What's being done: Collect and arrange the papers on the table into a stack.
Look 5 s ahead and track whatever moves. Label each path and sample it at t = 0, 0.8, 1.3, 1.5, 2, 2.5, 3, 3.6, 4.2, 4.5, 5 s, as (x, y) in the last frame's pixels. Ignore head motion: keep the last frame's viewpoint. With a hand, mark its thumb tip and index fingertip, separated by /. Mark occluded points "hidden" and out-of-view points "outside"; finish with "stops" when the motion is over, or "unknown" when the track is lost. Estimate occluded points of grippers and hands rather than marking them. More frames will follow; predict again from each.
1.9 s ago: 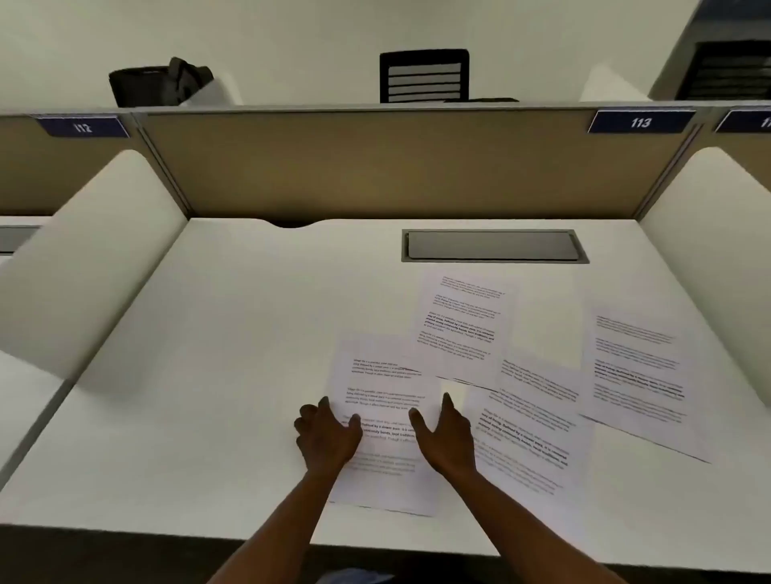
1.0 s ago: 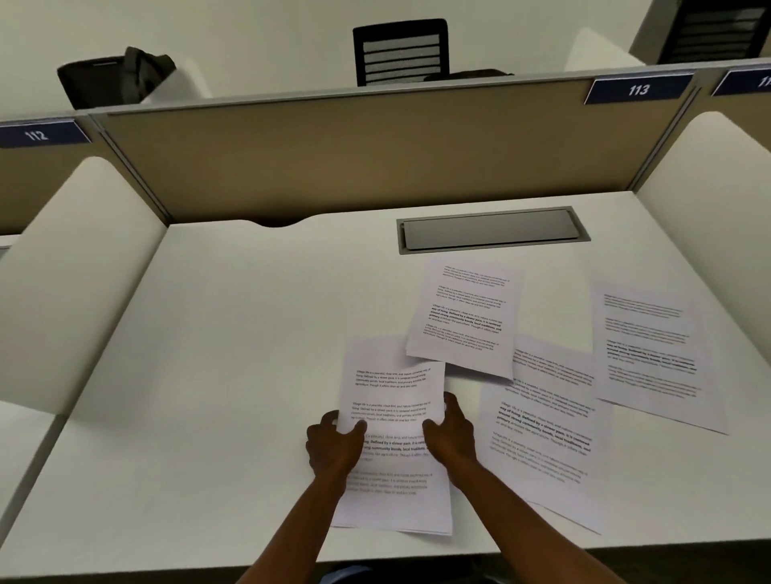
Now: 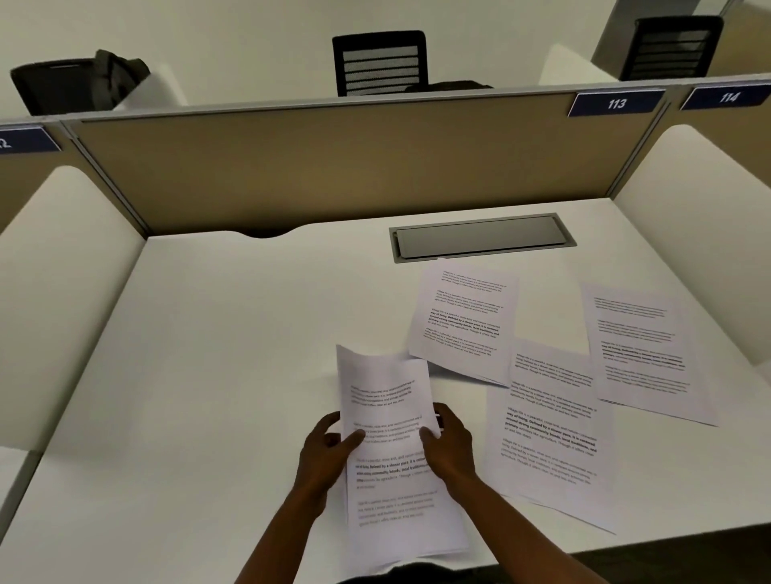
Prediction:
stack of printed papers: (393, 452) (407, 408) (459, 371) (470, 348) (475, 327) (462, 326) (457, 324) (452, 332) (483, 383) (532, 422) (540, 433)
left hand: (362, 430)/(346, 413) (385, 375)/(381, 355) (431, 336)/(420, 322) (442, 320)/(429, 305) (440, 343)/(416, 321) (435, 330)/(405, 312) (429, 332)/(400, 314) (422, 336)/(399, 332) (463, 370)/(454, 350) (496, 411)/(498, 391) (520, 423)/(501, 400)
right hand: (425, 429)/(420, 407) (440, 394)/(449, 369) (494, 363)/(500, 346) (505, 341)/(513, 329) (506, 323)/(525, 306) (491, 325)/(506, 319) (487, 316)/(512, 308) (488, 333)/(497, 316) (518, 383)/(535, 353) (575, 421)/(581, 399) (574, 430)/(599, 423)

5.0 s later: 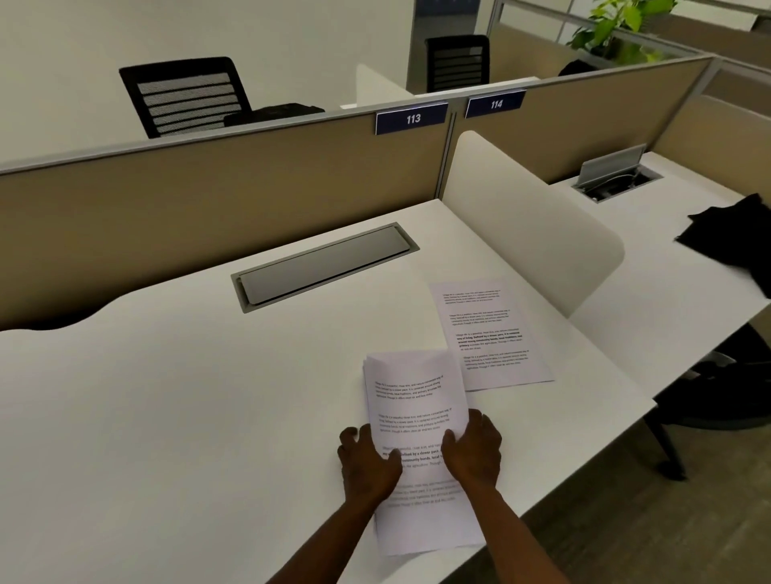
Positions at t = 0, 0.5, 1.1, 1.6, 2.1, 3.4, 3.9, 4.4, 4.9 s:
stack of printed papers: (420, 448) (408, 454) (404, 461) (409, 465) (399, 469) (447, 419) (505, 352) (502, 336) (494, 339)
left hand: (397, 449)/(377, 430) (383, 449)/(369, 432) (373, 447)/(355, 427) (362, 460)/(327, 423) (361, 468)/(356, 454) (416, 419)/(399, 396) (472, 348)/(452, 335) (481, 341)/(449, 333) (472, 330)/(442, 331)
right hand: (447, 433)/(467, 417) (440, 439)/(457, 416) (437, 443)/(447, 424) (448, 447)/(456, 427) (434, 454)/(441, 434) (489, 409)/(493, 388) (539, 348)/(538, 338) (536, 330)/(535, 321) (519, 329)/(523, 321)

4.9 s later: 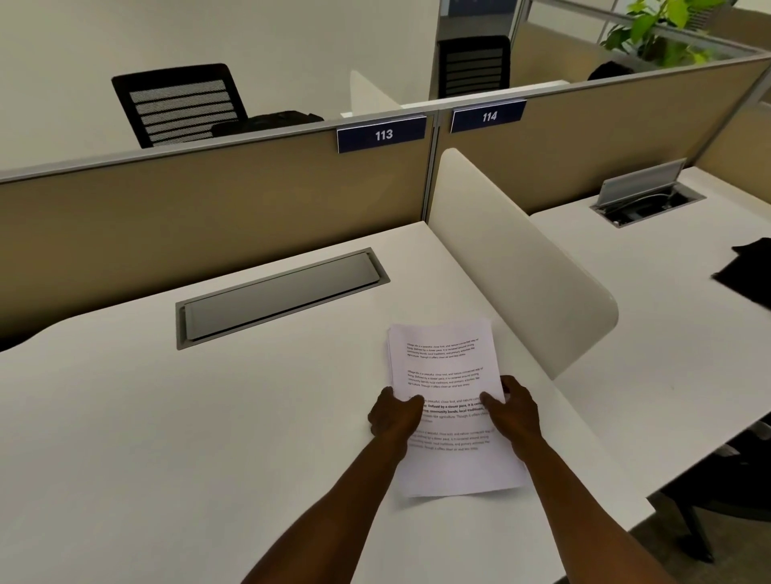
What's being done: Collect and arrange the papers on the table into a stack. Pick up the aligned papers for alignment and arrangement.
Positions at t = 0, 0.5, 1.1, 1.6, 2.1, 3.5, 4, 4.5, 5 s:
stack of printed papers: (451, 406) (424, 432) (314, 454) (209, 454) (200, 495) (169, 502) (102, 552) (105, 567) (101, 573)
left hand: (422, 395)/(392, 388) (386, 422)/(379, 405) (268, 463)/(262, 441) (145, 488)/(139, 452) (136, 514)/(129, 487) (130, 537)/(111, 502) (4, 505)/(18, 457) outside outside
right hand: (483, 396)/(491, 385) (457, 416)/(471, 395) (364, 445)/(352, 422) (272, 447)/(266, 420) (254, 477)/(251, 463) (229, 484)/(227, 468) (170, 492)/(167, 480) (225, 553)/(219, 503) (208, 540)/(192, 535)

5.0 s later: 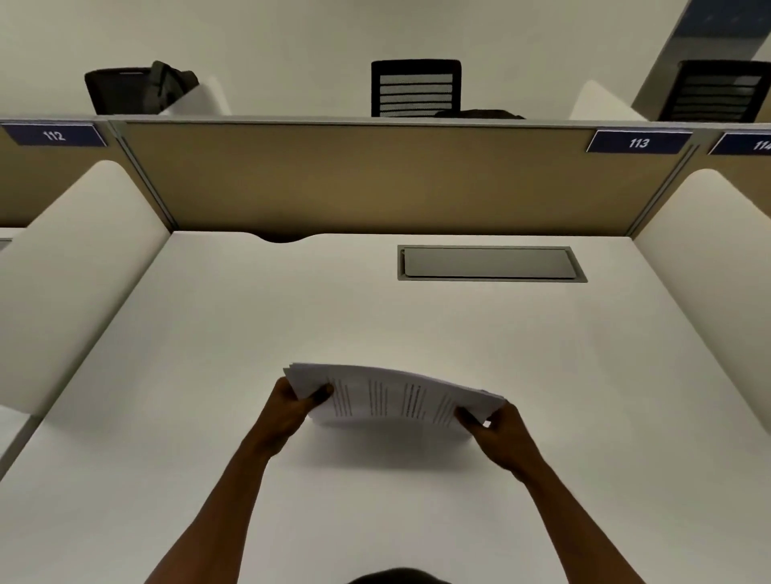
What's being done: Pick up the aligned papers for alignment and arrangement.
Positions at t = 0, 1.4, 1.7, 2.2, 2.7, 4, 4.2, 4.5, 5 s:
stack of printed papers: (393, 396) (412, 370) (419, 373) (402, 362) (401, 376) (388, 376) (386, 385) (374, 372) (379, 382)
left hand: (331, 384)/(332, 373) (347, 384)/(351, 371) (370, 396)/(363, 380) (346, 339)/(336, 313) (362, 367)/(366, 355) (360, 319)/(358, 300) (348, 317)/(354, 316) (307, 329)/(313, 326) (316, 370)/(318, 357)
right hand: (458, 409)/(457, 398) (563, 371)/(487, 361) (435, 383)/(451, 352) (430, 374)/(427, 357) (431, 397)/(432, 391) (415, 358)/(417, 351) (421, 365)/(417, 359) (467, 384)/(448, 357) (437, 391)/(439, 379)

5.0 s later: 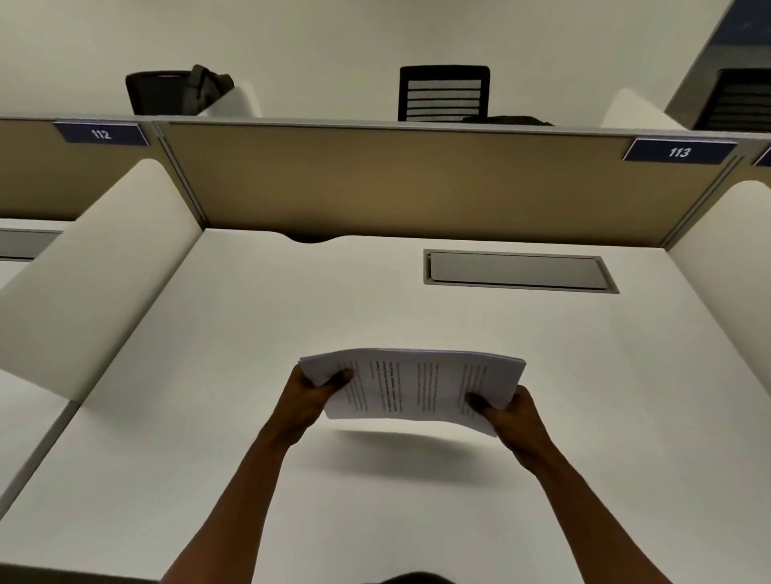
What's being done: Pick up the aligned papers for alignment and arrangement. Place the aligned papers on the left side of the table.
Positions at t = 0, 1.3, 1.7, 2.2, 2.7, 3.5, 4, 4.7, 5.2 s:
stack of printed papers: (411, 385) (411, 396) (405, 375) (388, 334) (390, 345) (311, 356) (299, 341) (297, 327) (230, 295)
left hand: (349, 370)/(351, 358) (360, 399)/(356, 384) (355, 384)/(352, 373) (362, 373)/(362, 359) (292, 363)/(302, 368) (244, 337)/(250, 321) (241, 340)/(250, 332) (235, 332)/(246, 322) (177, 293)/(185, 284)
right hand: (468, 397)/(470, 386) (463, 415)/(470, 398) (463, 380)/(463, 362) (426, 367)/(430, 345) (426, 355)/(431, 328) (370, 340)/(361, 336) (355, 338)/(345, 339) (340, 330)/(336, 327) (269, 293)/(267, 290)

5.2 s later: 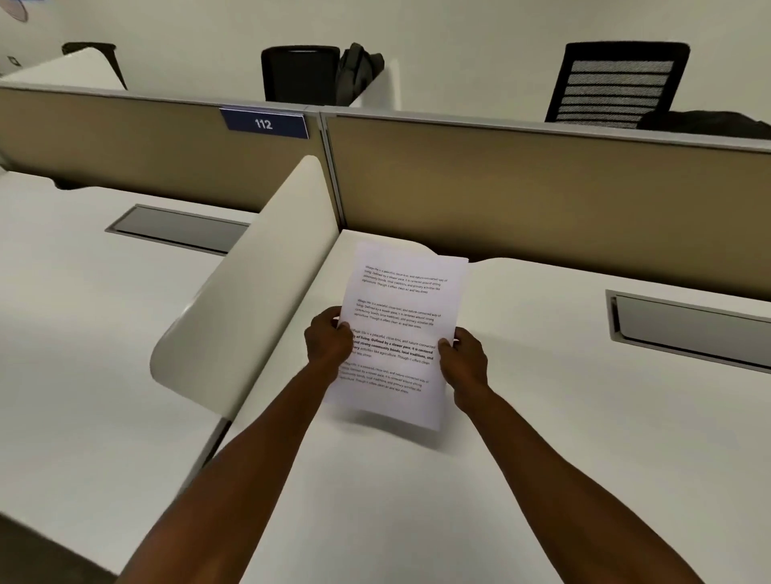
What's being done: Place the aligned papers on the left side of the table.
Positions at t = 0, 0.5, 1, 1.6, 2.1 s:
stack of printed papers: (396, 334) (364, 313) (357, 309) stops
left hand: (340, 324)/(346, 311) (320, 296)/(323, 286) (318, 291)/(318, 284) (330, 299)/(318, 293) (334, 303)/(319, 288)
right hand: (445, 341)/(440, 334) (400, 317)/(398, 313) (393, 309)/(395, 308) (398, 318)/(393, 318) (396, 318)/(401, 319)

